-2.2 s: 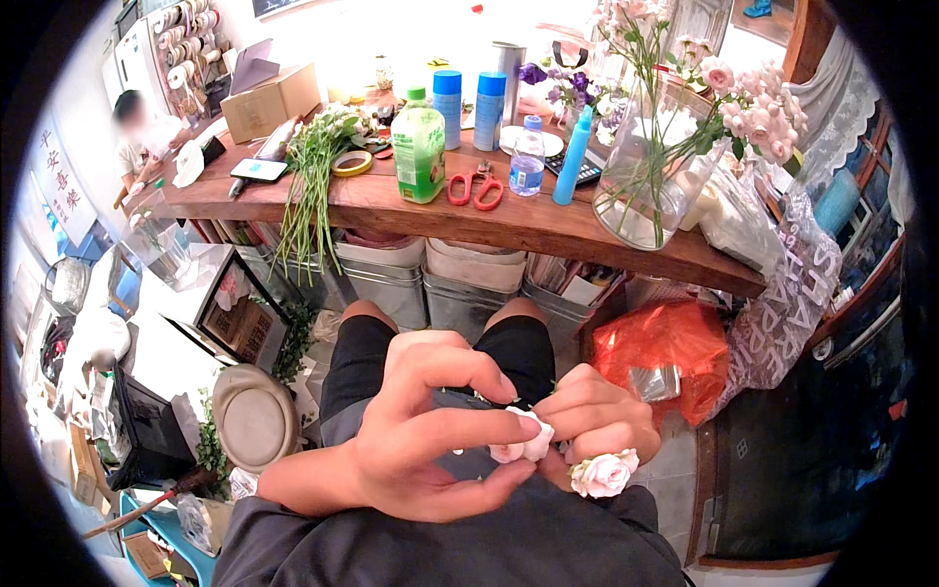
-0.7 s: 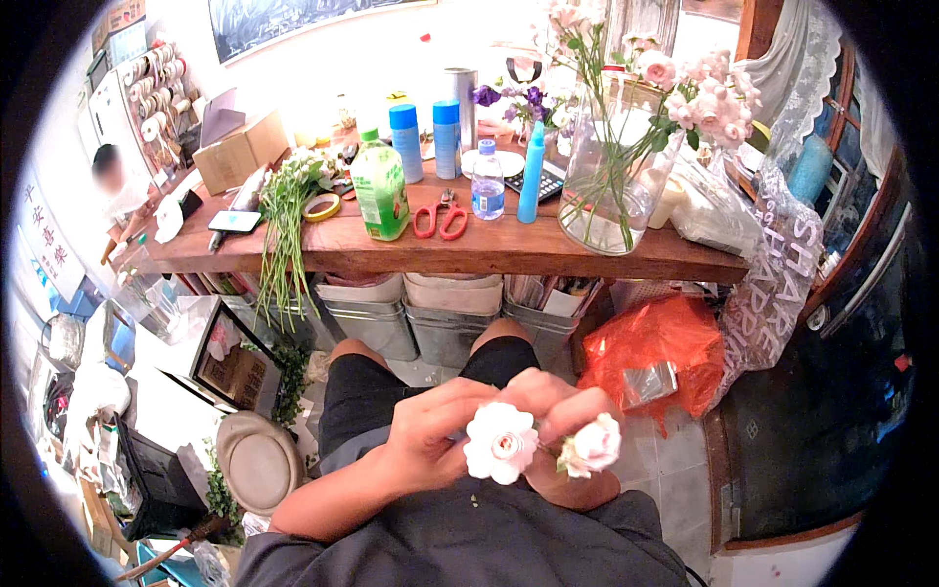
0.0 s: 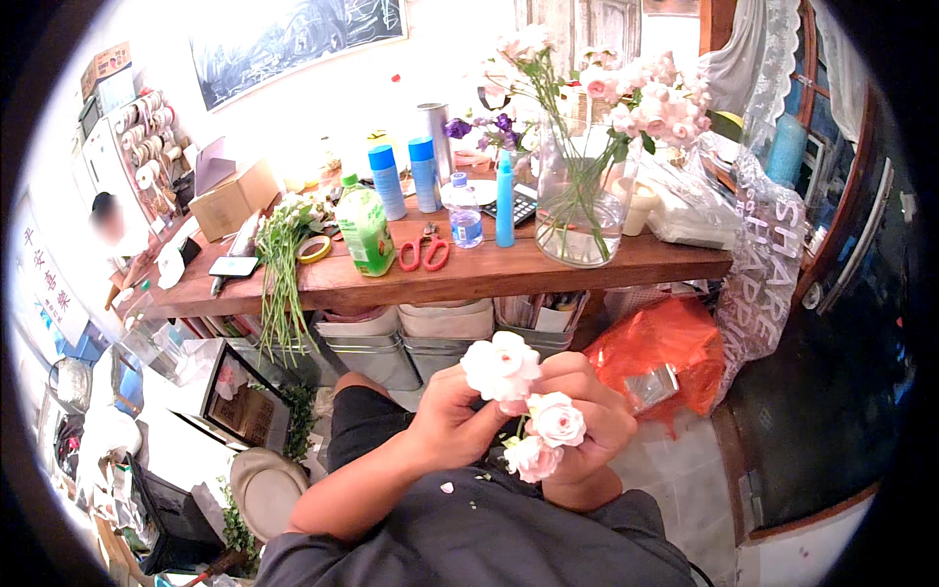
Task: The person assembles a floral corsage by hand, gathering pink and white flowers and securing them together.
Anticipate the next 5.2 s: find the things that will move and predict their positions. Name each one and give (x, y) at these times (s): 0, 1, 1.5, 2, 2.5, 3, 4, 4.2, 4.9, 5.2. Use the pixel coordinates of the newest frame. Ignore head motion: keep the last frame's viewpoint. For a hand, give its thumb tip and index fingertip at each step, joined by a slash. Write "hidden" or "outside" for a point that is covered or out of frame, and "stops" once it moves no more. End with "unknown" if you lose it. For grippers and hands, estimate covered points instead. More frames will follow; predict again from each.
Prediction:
pale pink spray rose stem: (531, 408) (523, 375) (506, 392) (521, 378) (664, 279) (561, 215) (223, 93) (249, 91) (326, 122) (383, 169)
left hand: (520, 400)/(525, 384) (517, 401)/(500, 373) (510, 406)/(501, 392) (502, 407)/(488, 383) (543, 399)/(532, 351) (519, 387)/(525, 390) (270, 76)/(312, 100) (322, 83)/(353, 120) (466, 264)/(458, 308) (528, 385)/(510, 400)
right hand: (520, 423)/(531, 396) (513, 383)/(527, 369) (491, 404)/(503, 387) (510, 396)/(534, 385) (632, 281)/(678, 254) (605, 21)/(623, 19) (477, 169)/(474, 138) (492, 253)/(492, 180) (576, 292)/(554, 184) (458, 257)/(455, 217)

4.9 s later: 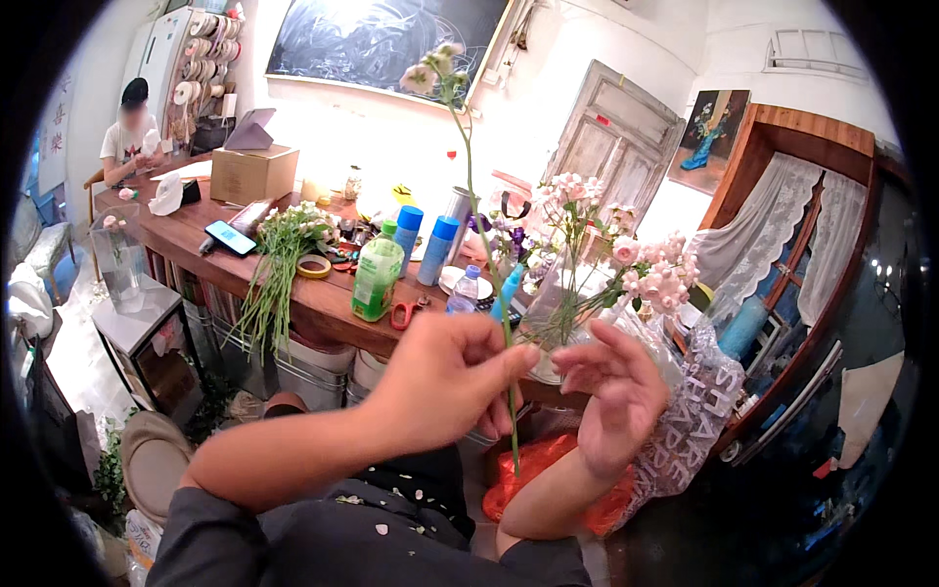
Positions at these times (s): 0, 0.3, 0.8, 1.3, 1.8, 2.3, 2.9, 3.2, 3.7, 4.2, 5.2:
pale pink spray rose stem: (475, 205) (442, 242) (486, 355) (465, 409) (483, 460) (481, 474) (520, 505) (543, 507) (536, 518) (536, 522) (529, 515)
left hand: (533, 354)/(511, 380) (494, 456)/(472, 465) (490, 499)/(487, 491) (480, 432)/(485, 409) (485, 455)/(485, 452) (479, 455)/(480, 456) (487, 485)/(483, 469) (486, 493)/(485, 481) (481, 527)/(501, 511) (475, 523)/(486, 509) (478, 521)/(487, 493)
right hand: (611, 388)/(601, 324) (506, 344)/(501, 312) (500, 385)/(505, 367) (487, 429)/(507, 405) (475, 498)/(499, 440) (480, 485)/(497, 460) (478, 489)/(506, 468) (497, 507)/(499, 476) (494, 530)/(487, 516) (488, 530)/(485, 511) (490, 524)/(487, 503)

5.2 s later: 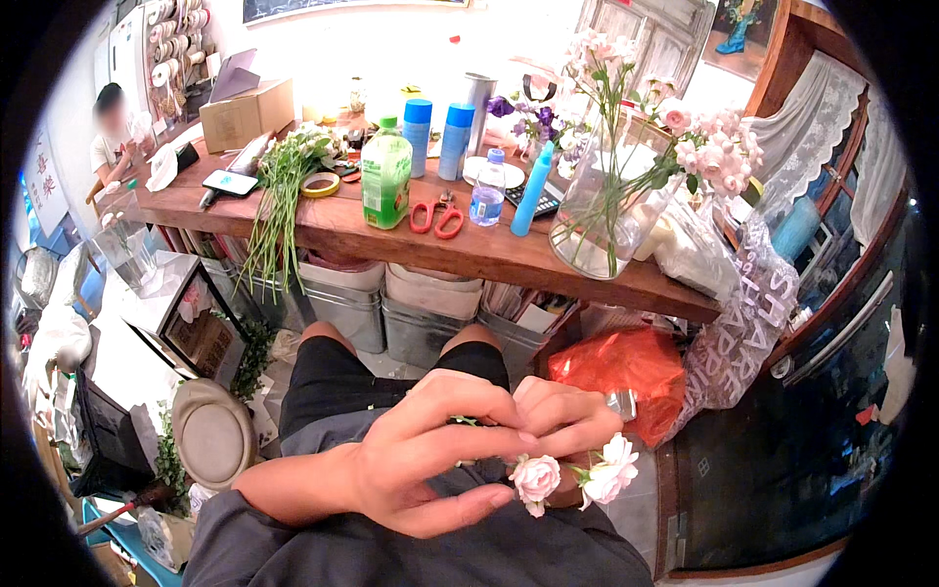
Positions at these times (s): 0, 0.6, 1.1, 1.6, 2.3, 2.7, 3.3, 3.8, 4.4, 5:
pale pink spray rose stem: (572, 473) (577, 445) (578, 428) (570, 434) (565, 443) (560, 447) (562, 443) (548, 440) (548, 439) (537, 450)
left hand: (506, 484)/(516, 451) (500, 467)/(508, 454) (518, 443)/(519, 414) (493, 442)/(517, 444) (476, 449)/(498, 438) (476, 451)/(503, 442) (471, 446)/(479, 439) (484, 440)/(488, 425) (496, 456)/(488, 437) (457, 436)/(456, 415)
right hand: (525, 478)/(520, 454) (522, 444)/(532, 431) (523, 435)/(532, 420) (501, 447)/(515, 428) (493, 445)/(508, 420) (493, 449)/(507, 428) (496, 449)/(511, 429) (496, 439)/(515, 416) (491, 426)/(517, 412) (493, 439)/(504, 420)

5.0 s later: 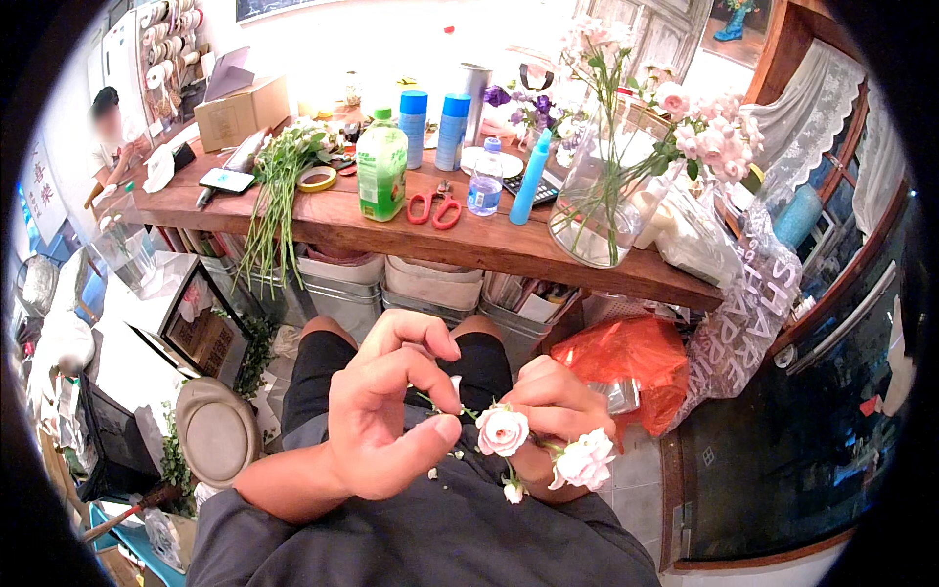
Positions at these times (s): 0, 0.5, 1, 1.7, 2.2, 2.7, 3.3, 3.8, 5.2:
pale pink spray rose stem: (537, 443) (533, 458) (538, 482) (549, 469) (548, 474) (555, 449) (536, 457) (536, 454) (535, 440)
left hand: (455, 430)/(453, 408) (463, 413)/(460, 398) (479, 471)/(493, 450) (487, 456)/(500, 444) (494, 466)/(507, 452) (470, 457)/(482, 443) (478, 447)/(476, 432) (465, 438)/(482, 434) (472, 444)/(466, 413)
right hand: (492, 432)/(503, 413) (478, 444)/(492, 428) (480, 471)/(485, 454) (500, 470)/(496, 441) (496, 473)/(494, 448) (499, 445)/(508, 425) (499, 439)/(505, 415) (485, 436)/(505, 417) (494, 417)/(513, 403)

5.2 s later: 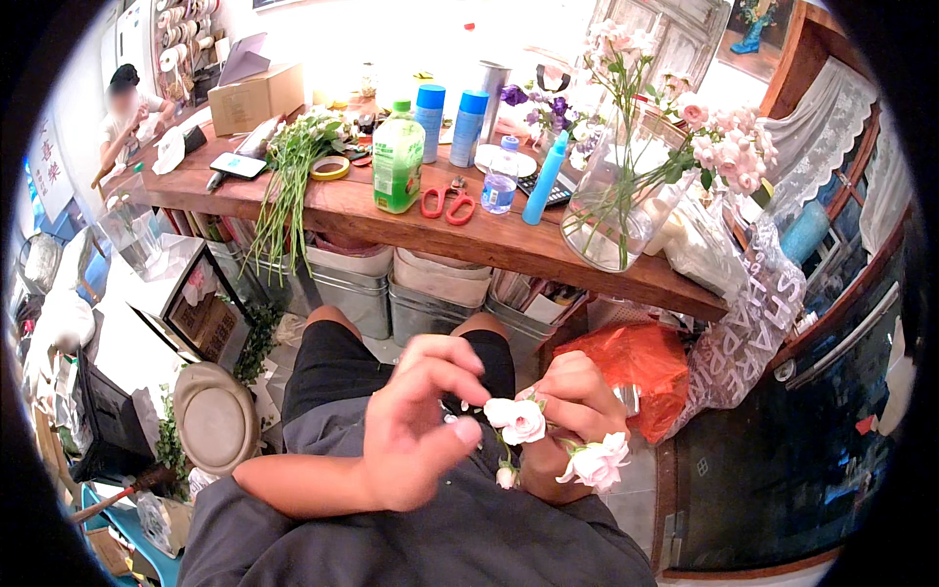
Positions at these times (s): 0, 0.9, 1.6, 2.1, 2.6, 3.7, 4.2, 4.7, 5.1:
pale pink spray rose stem: (546, 437) (537, 434) (528, 449) (527, 457) (524, 454) (524, 456) (525, 455) (516, 461) (525, 443)
left hand: (484, 439)/(479, 408) (494, 435)/(488, 425) (485, 453)/(503, 428) (487, 471)/(511, 418) (454, 459)/(474, 400) (465, 460)/(476, 439) (470, 467)/(478, 430) (479, 451)/(479, 443) (463, 431)/(458, 402)
right hand: (505, 414)/(527, 400) (491, 422)/(511, 404) (484, 421)/(503, 409) (475, 433)/(492, 417) (485, 434)/(494, 421) (493, 444)/(494, 427) (487, 440)/(484, 426) (474, 445)/(481, 433) (490, 433)/(500, 416)

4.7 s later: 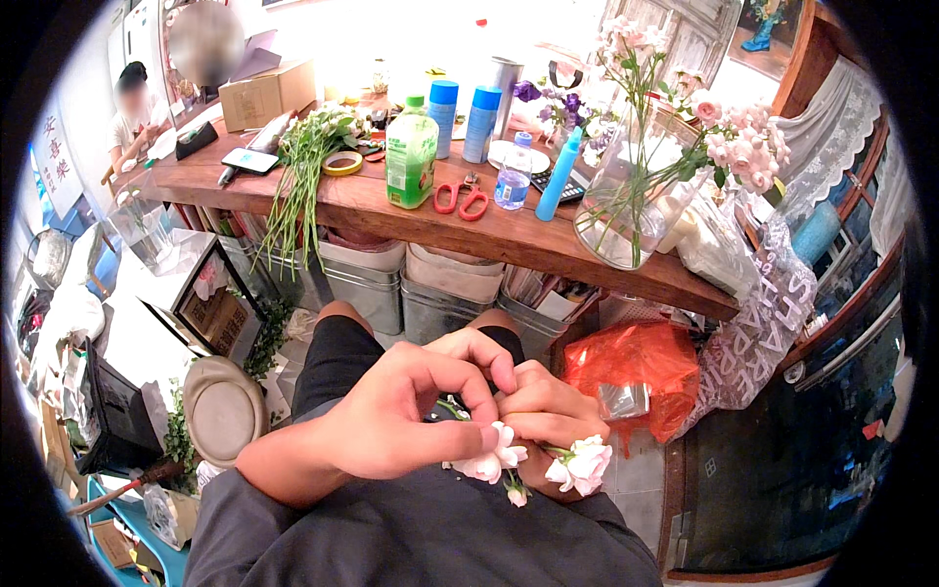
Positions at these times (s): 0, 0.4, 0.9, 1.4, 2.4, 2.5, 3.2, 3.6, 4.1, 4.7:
pale pink spray rose stem: (528, 458) (538, 440) (548, 427) (549, 426) (547, 448) (548, 451) (552, 445) (548, 441) (545, 446) (537, 454)
left hand: (492, 447)/(491, 439) (476, 427)/(472, 397) (495, 457)/(497, 423) (492, 464)/(516, 436) (495, 439)/(488, 411) (500, 441)/(490, 408) (507, 448)/(511, 364) (500, 450)/(512, 368) (500, 460)/(506, 373) (490, 447)/(511, 395)
right hand: (486, 441)/(493, 429) (503, 429)/(513, 412) (512, 424)/(526, 400) (510, 431)/(524, 405) (516, 451)/(526, 425) (516, 455)/(527, 429) (528, 448)/(533, 423) (508, 441)/(531, 423) (512, 441)/(523, 424) (508, 451)/(511, 429)

